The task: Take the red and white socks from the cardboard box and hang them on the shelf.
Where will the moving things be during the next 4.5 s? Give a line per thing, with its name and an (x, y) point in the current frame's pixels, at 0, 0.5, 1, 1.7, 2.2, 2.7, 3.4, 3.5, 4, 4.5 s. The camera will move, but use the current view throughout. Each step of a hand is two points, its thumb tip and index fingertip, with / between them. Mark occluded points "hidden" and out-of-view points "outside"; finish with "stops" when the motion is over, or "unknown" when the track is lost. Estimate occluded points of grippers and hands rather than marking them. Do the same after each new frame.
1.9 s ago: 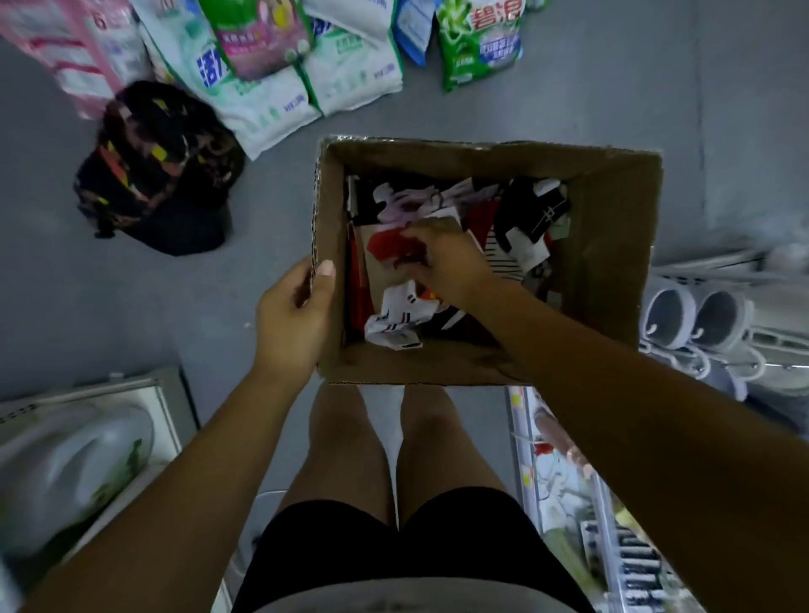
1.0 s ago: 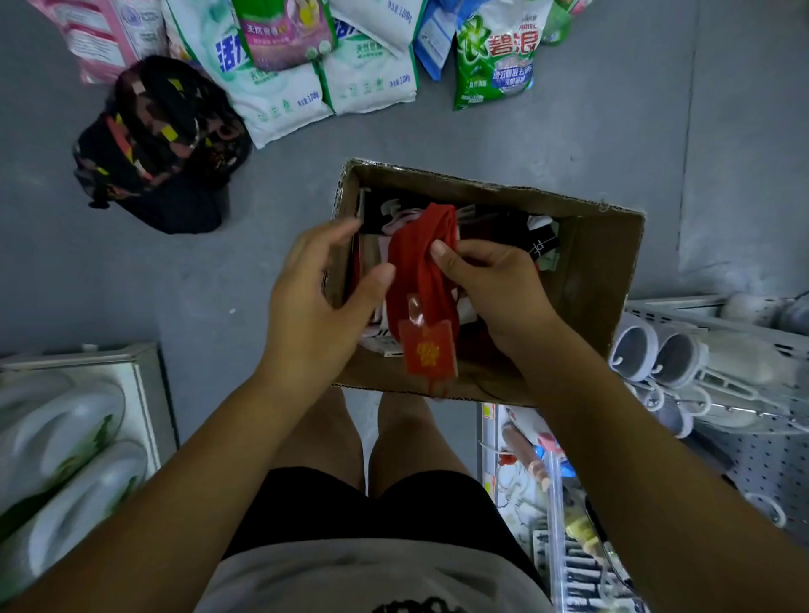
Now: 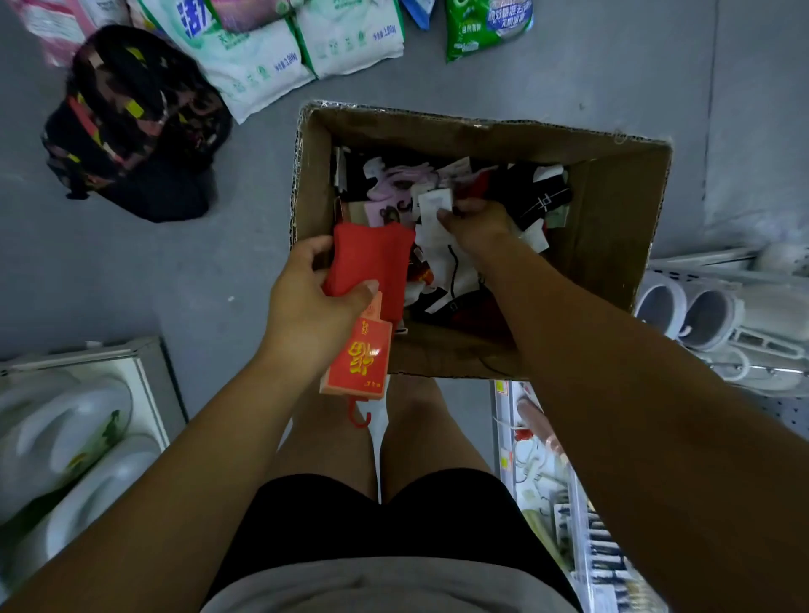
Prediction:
red socks with red and gold tag: (367, 297) (356, 285) (442, 291) outside outside outside outside outside outside outside
white socks with black line and cuff: (442, 246) (522, 252) (587, 437) outside outside outside outside outside outside outside
left hand: (376, 277)/(337, 237) (366, 306)/(349, 272) (434, 398)/(453, 301) outside outside outside outside outside unknown
right hand: (437, 210)/(450, 209) (558, 244)/(551, 238) (737, 507)/(676, 471) outside outside outside outside outside unknown

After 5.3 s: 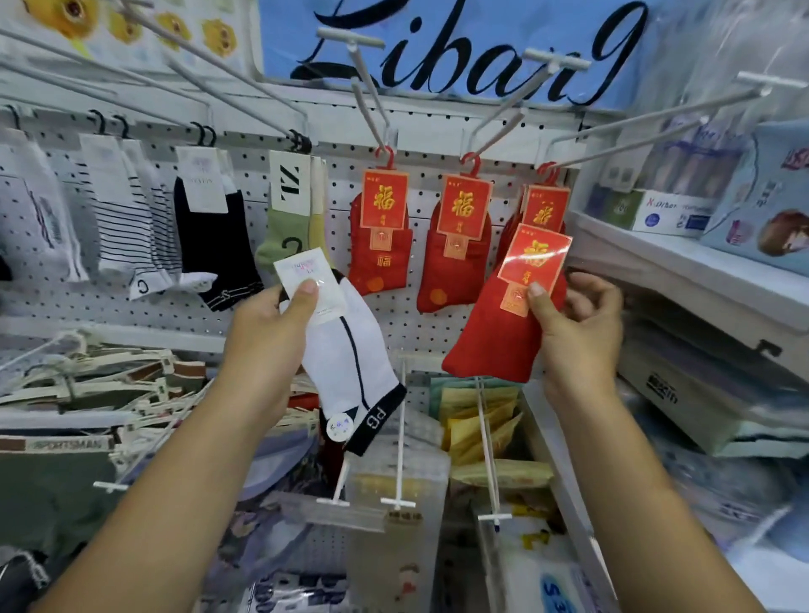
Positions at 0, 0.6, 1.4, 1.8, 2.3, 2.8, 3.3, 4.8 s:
red socks with red and gold tag: (513, 303) (470, 252) (462, 251) (462, 251) (462, 251) hidden hidden hidden
white socks with black line and cuff: (344, 348) (365, 351) (337, 412) (1, 535) outside outside outside outside
left hand: (311, 279)/(330, 291) (337, 286)/(354, 292) (283, 318)/(313, 312) outside/(67, 378) outside outside outside outside
right hand: (535, 284)/(570, 276) (489, 226)/(522, 203) (374, 310)/(354, 316) (99, 378)/(99, 398) outside outside outside outside

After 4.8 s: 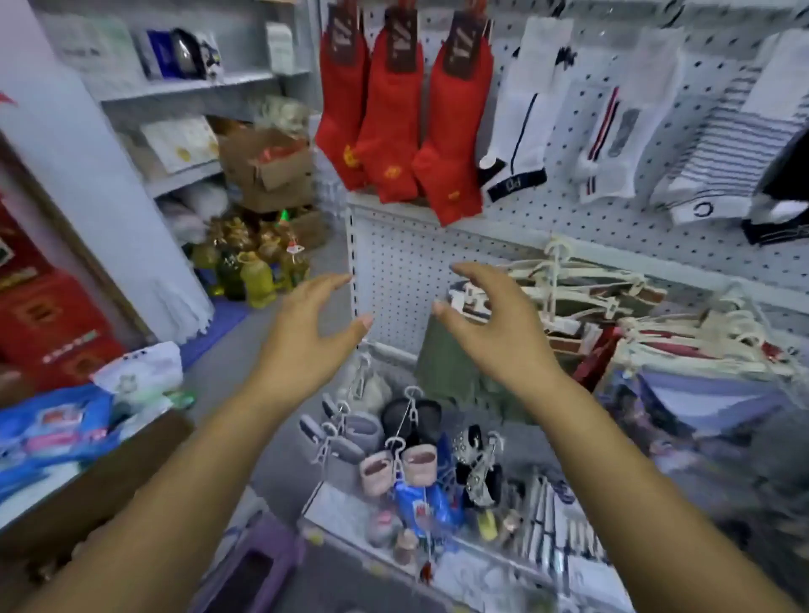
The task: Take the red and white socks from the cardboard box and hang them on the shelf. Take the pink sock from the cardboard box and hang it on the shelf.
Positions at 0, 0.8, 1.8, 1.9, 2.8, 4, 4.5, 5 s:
pink bear socks: hidden (11, 590) (63, 554) (74, 561) (34, 537) (88, 537) (79, 584) (78, 583)
pink bear socks: hidden hidden hidden hidden hidden (82, 518) (102, 533) (121, 537)
left hand: (370, 319)/(353, 280) outside outside outside (12, 584)/(6, 585) (72, 558)/(84, 557) (59, 608)/(71, 609) (65, 606)/(77, 599)
right hand: (437, 304)/(447, 268) (145, 597)/(163, 564) (84, 542)/(82, 533) (94, 547)/(88, 538) (85, 516)/(92, 520) (155, 507)/(160, 523) (115, 533)/(113, 533) (136, 544)/(134, 543)

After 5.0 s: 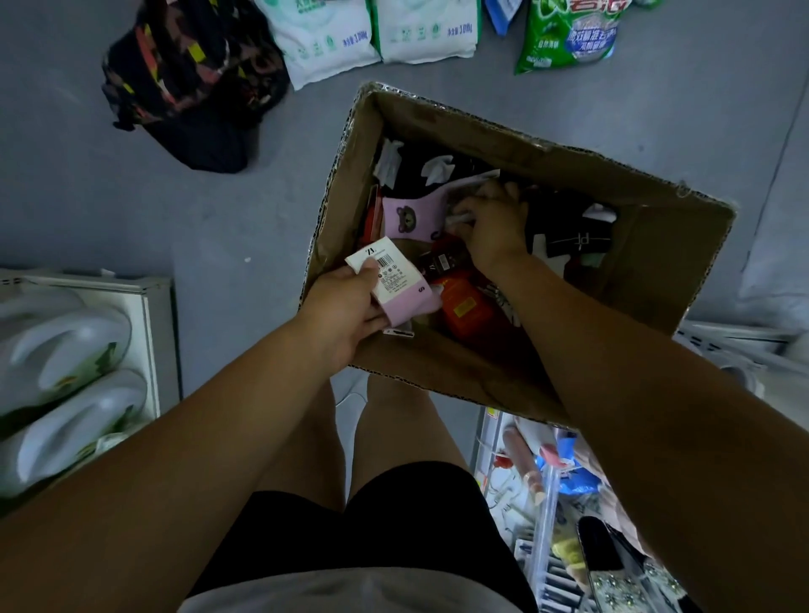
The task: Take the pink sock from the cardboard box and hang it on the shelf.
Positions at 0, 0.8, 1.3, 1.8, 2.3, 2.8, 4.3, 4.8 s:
pink bear socks: (398, 284) (348, 509) outside outside outside outside hidden hidden
pink bear socks: (460, 212) (520, 516) outside outside outside outside hidden hidden
left hand: (373, 263)/(384, 265) (362, 376)/(404, 368) outside outside outside outside unknown
right hand: (457, 226)/(456, 217) (589, 516)/(572, 487) outside outside outside outside unknown

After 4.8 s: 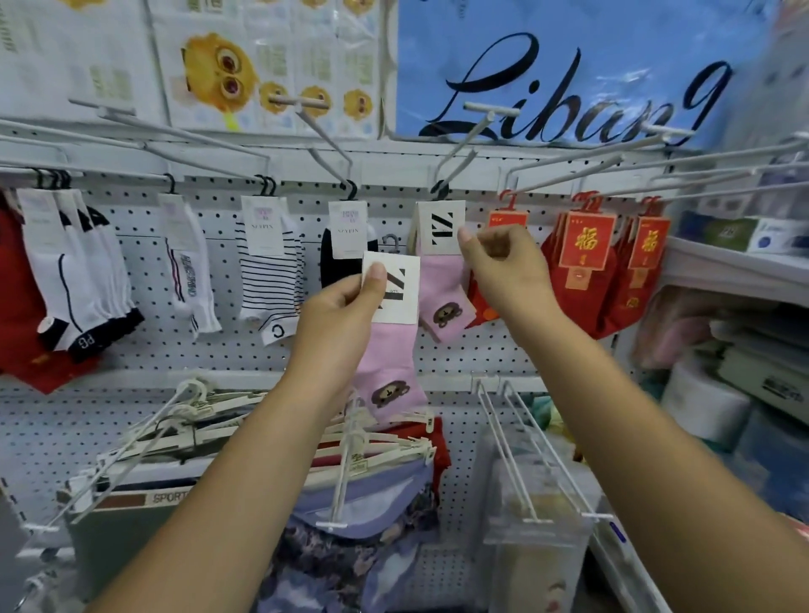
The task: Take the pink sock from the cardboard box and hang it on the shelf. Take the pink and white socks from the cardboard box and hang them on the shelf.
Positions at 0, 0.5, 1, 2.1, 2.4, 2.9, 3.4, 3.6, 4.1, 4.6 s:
pink bear socks: (387, 344) (446, 296) (434, 280) (462, 315) hidden hidden hidden hidden hidden hidden
pink bear socks: (442, 272) (418, 276) hidden hidden hidden hidden hidden hidden hidden hidden
left hand: (386, 262)/(403, 286) (370, 215)/(361, 217) (364, 201)/(348, 173) (321, 548)/(300, 491) outside outside unknown
right hand: (463, 229)/(472, 241) (472, 219)/(474, 217) (454, 205)/(450, 179) (404, 524)/(398, 459) outside outside outside outside outside outside

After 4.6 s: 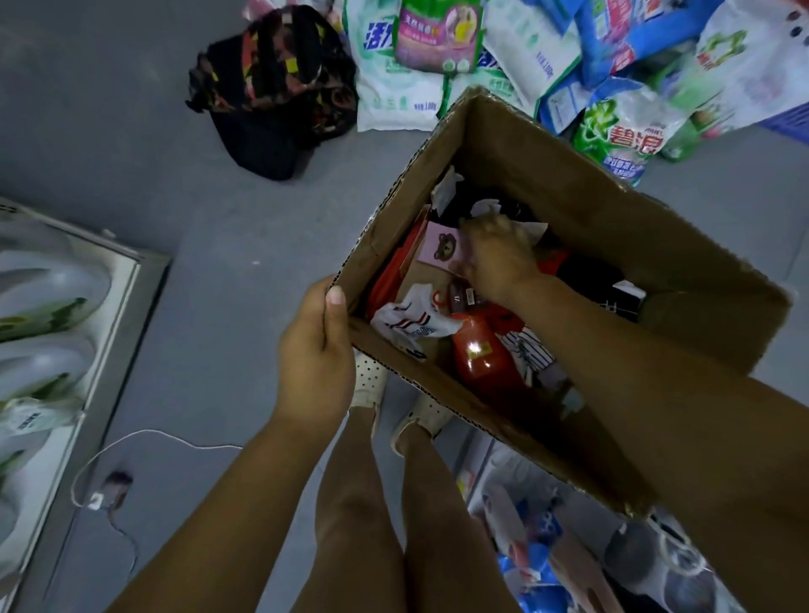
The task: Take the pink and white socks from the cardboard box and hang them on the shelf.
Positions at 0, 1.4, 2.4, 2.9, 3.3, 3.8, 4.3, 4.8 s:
pink bear socks: (449, 246) (374, 258) (395, 299) outside hidden hidden hidden hidden
white socks with red and navy stripes: (415, 319) (414, 315) (592, 303) outside hidden hidden hidden hidden
left hand: (332, 292)/(356, 292) (360, 274)/(340, 293) (402, 294)/(402, 302) outside unknown
right hand: (454, 264)/(464, 221) (427, 322)/(425, 301) (657, 336)/(617, 310) unknown

